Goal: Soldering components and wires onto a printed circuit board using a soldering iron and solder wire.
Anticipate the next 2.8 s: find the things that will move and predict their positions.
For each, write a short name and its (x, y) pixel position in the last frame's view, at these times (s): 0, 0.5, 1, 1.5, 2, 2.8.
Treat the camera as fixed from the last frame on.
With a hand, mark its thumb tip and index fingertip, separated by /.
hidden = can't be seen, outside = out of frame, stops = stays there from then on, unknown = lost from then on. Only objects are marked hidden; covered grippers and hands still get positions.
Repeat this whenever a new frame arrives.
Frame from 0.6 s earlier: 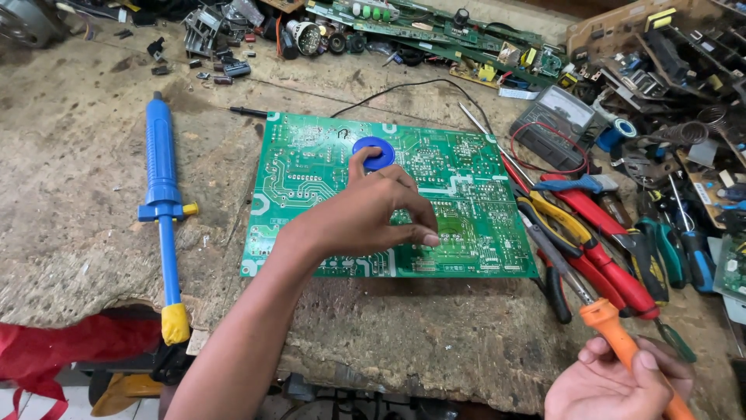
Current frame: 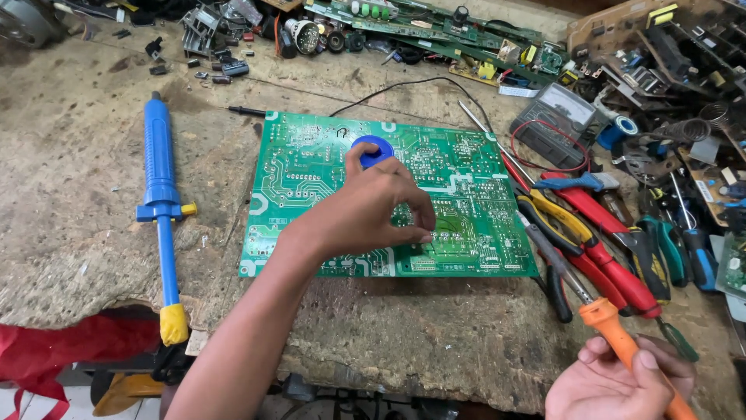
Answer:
orange-handled soldering iron: (598, 313) (552, 313) (535, 308) stops
left hand: (431, 245)/(431, 234) (428, 225)/(428, 217) (426, 224)/(424, 212) (421, 218)/(420, 211) stops
right hand: (644, 357)/(648, 358) (601, 350)/(601, 345) (582, 339)/(583, 334) (582, 341)/(582, 336) (583, 342)/(579, 337) (590, 339)/(585, 341)

